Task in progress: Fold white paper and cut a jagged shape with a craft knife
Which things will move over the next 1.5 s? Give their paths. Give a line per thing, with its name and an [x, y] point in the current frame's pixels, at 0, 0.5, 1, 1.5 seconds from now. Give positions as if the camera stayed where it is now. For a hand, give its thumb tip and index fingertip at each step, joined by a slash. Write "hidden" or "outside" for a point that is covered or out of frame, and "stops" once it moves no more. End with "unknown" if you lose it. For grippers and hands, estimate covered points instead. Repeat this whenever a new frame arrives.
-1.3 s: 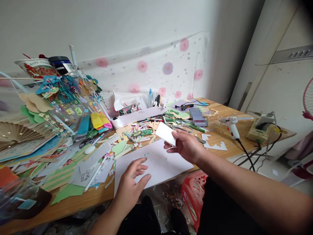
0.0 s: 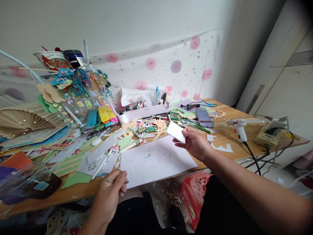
left hand: [128, 172]/[127, 184] [151, 199]/[158, 179] [165, 183]/[171, 179] [186, 171]/[180, 150]

